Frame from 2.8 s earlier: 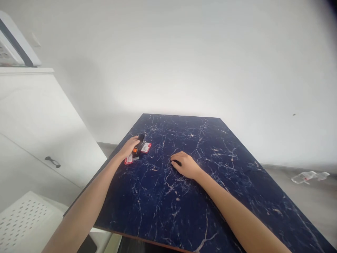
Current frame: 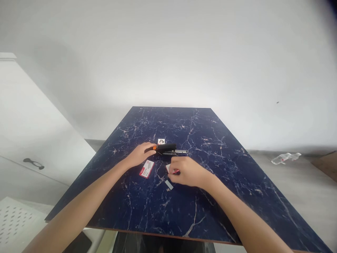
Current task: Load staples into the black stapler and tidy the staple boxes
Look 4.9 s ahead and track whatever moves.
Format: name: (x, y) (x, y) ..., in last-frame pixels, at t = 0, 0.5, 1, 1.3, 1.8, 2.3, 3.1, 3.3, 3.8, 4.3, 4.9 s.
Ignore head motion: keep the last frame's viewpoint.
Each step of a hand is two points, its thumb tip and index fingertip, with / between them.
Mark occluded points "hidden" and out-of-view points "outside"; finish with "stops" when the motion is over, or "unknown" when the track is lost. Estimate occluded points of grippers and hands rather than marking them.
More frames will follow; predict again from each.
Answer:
silver strip of staples: (169, 185) (168, 185) (167, 185) (166, 184) (179, 156) (179, 158) (179, 160) hidden hidden hidden hidden
left hand: (155, 150)/(158, 146) (155, 150)/(158, 146) (155, 150)/(158, 146) (155, 150)/(157, 146) (154, 152)/(158, 147) (154, 152)/(158, 148) (156, 153)/(161, 148) (156, 153)/(161, 148) (157, 154)/(160, 149) (158, 157)/(157, 154) (159, 157)/(157, 154)
right hand: (171, 175)/(173, 177) (166, 187)/(162, 187) (167, 186)/(168, 183) (169, 185)/(171, 183) (184, 159)/(185, 160) (184, 160)/(184, 159) (183, 161)/(184, 161) (184, 161)/(184, 161) (184, 164)/(189, 163) (185, 156)/(190, 156) (188, 154)/(187, 152)

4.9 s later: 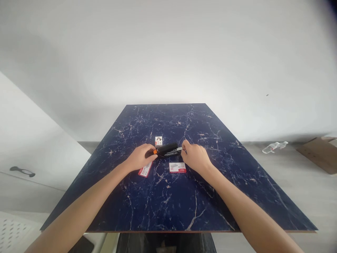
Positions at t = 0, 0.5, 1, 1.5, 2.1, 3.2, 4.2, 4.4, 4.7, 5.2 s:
red and white staple box: (145, 169) (145, 169) (145, 169) (145, 169) (147, 161) (157, 156) (161, 156) stops
red and white staple box: (177, 167) (177, 167) (177, 167) (177, 167) (163, 180) (158, 163) (161, 164) stops
left hand: (157, 155)/(155, 153) (157, 154)/(155, 153) (156, 154)/(153, 154) (161, 161)/(162, 153) (153, 170)/(156, 155) (159, 166)/(161, 150) (162, 165)/(163, 153) (162, 166)/(161, 156) (162, 167)/(158, 158) (153, 146)/(154, 142)
right hand: (186, 151)/(185, 149) (179, 156)/(178, 148) (174, 163)/(175, 137) (178, 145)/(179, 153) (173, 188)/(172, 183) (175, 156)/(180, 157) (171, 158)/(175, 158) (171, 158)/(175, 159) (171, 163)/(174, 159) (170, 163)/(173, 158)

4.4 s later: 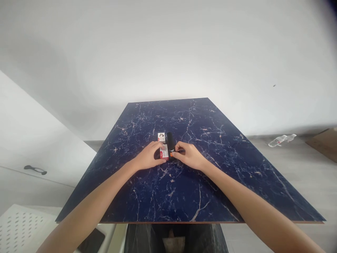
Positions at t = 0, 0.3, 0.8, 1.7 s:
left hand: (166, 161)/(164, 152) (166, 162)/(161, 154) (156, 142)/(157, 138) (163, 165)/(165, 143)

